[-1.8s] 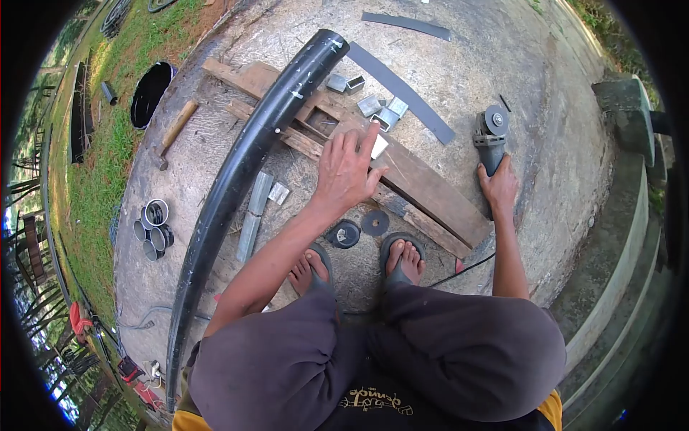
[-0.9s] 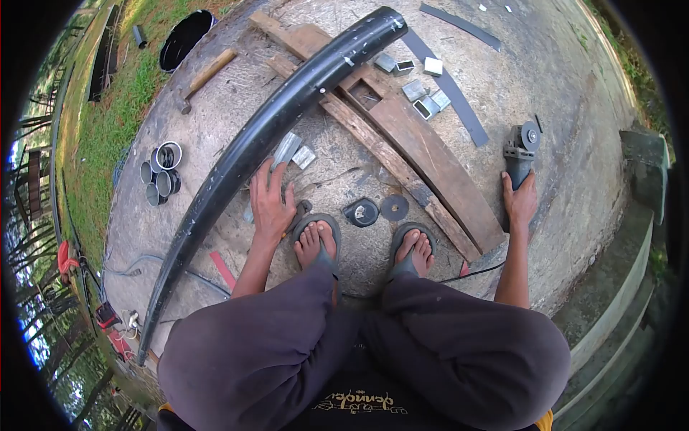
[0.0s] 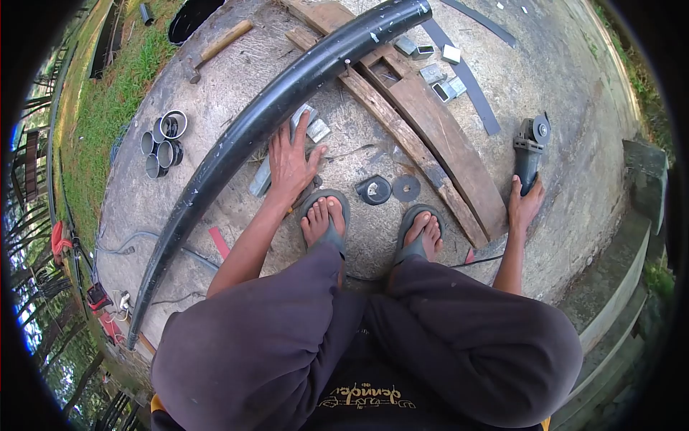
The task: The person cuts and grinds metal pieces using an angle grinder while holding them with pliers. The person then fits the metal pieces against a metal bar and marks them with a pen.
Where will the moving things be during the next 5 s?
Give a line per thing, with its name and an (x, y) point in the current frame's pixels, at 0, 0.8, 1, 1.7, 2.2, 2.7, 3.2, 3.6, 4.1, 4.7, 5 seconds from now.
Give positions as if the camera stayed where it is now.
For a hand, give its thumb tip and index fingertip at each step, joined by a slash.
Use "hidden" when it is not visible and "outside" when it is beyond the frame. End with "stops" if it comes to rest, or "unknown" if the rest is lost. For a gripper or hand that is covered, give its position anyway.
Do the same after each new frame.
long galvanized metal tube: (276, 157) (348, 131) (385, 176) (444, 141) (429, 149) (435, 160) (437, 160) stops
short galvanized square tube piece: (318, 130) (367, 126) (418, 143) (481, 162) (458, 135) (457, 124) stops
left hand: (320, 146)/(305, 112) (364, 141)/(348, 121) (417, 157)/(406, 142) (452, 156)/(439, 125) (424, 165)/(420, 126) (434, 172)/(430, 140) (436, 166)/(433, 139) (438, 126)/(433, 101) (445, 122)/(467, 90) (447, 120)/(460, 105) (444, 119)/(459, 107)
right hand: (517, 176)/(540, 173) (465, 166)/(488, 143) (408, 171)/(429, 130) (468, 170)/(489, 161) (446, 143)/(470, 137) (447, 138)/(467, 121) (450, 134)/(462, 112) (450, 134)/(460, 110) (450, 135)/(459, 111) (445, 198)/(449, 187) (400, 193)/(402, 183)

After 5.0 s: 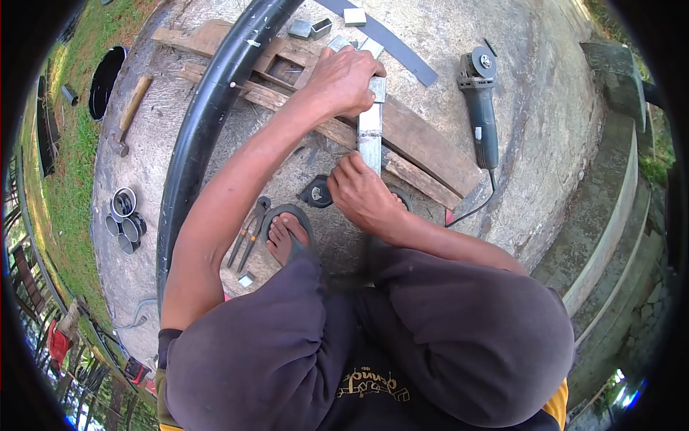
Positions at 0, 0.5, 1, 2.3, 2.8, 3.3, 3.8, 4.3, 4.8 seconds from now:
short galvanized square tube piece: (377, 89) (377, 89) (378, 89) (373, 91) (374, 93) (372, 92) (356, 81) (357, 89) (369, 91)
small cutting disc with orange label: (345, 176) (329, 174) (309, 172) (354, 110) (353, 113) (417, 143) (416, 152) stops
left hand: (363, 93)/(376, 73) (363, 93)/(383, 79) (364, 90)/(384, 78) (362, 87)/(380, 74) (362, 87)/(379, 75) (367, 92)/(379, 74) (359, 91)/(367, 54) (363, 107)/(362, 74) (374, 115)/(370, 79)
right hand: (345, 188)/(344, 176) (335, 181)/(339, 170) (326, 182)/(316, 167) (379, 126)/(373, 117) (382, 127)/(379, 116) (429, 151)/(430, 142) (426, 159)/(427, 147) (414, 146)/(425, 122) (387, 118)/(392, 86)

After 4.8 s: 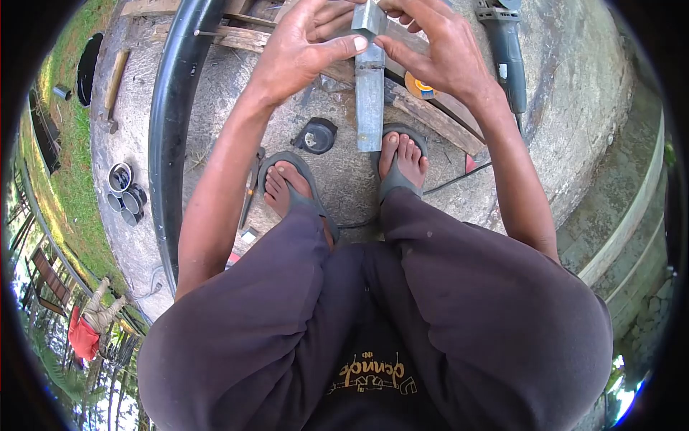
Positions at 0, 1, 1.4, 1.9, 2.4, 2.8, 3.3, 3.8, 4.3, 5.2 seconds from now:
long galvanized metal tube: (369, 75) (369, 75) (369, 75) (369, 75) (371, 69) (359, 39) (336, 27) (340, 37) (341, 45) (367, 76)
short galvanized square tube piece: (368, 19) (372, 19) (371, 18) (368, 20) (406, 23) (432, 27) (432, 27) (432, 27) (432, 27) (384, 16)
left hand: (366, 37)/outside (357, 25)/outside (357, 24)/outside (356, 25)/outside (387, 105)/(345, 52) (325, 73)/(323, 34) (319, 55)/(304, 26) (320, 66)/(309, 40) (343, 78)/(318, 59) (350, 22)/outside
right hand: (386, 43)/(389, 4) (392, 38)/(393, 2) (392, 34)/(392, 1) (391, 35)/(389, 1) (434, 21)/outside (475, 33)/(491, 15) (479, 32)/(515, 34) (481, 35)/(514, 39) (433, 37)/(444, 9) (392, 33)/outside

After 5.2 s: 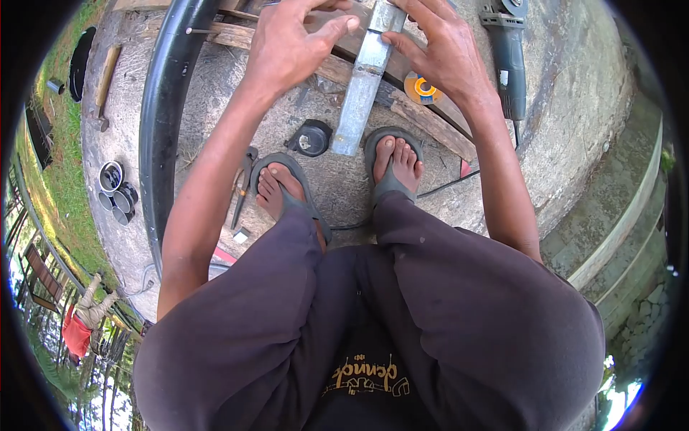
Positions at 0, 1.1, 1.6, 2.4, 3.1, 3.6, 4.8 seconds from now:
thin black marking pen: hidden hidden outside outside (374, 34) (403, 44) (433, 72)
left hand: (351, 23)/outside (374, 17)/outside (375, 19)/outside (378, 13)/(396, 6) (374, 11)/(391, 4) (372, 10)/(391, 4) (379, 15)/(388, 4)
right hand: (395, 36)/(397, 1) (402, 41)/(403, 12) (465, 2)/outside outside (385, 62)/(382, 48) (405, 70)/(408, 61) (443, 90)/(438, 81)

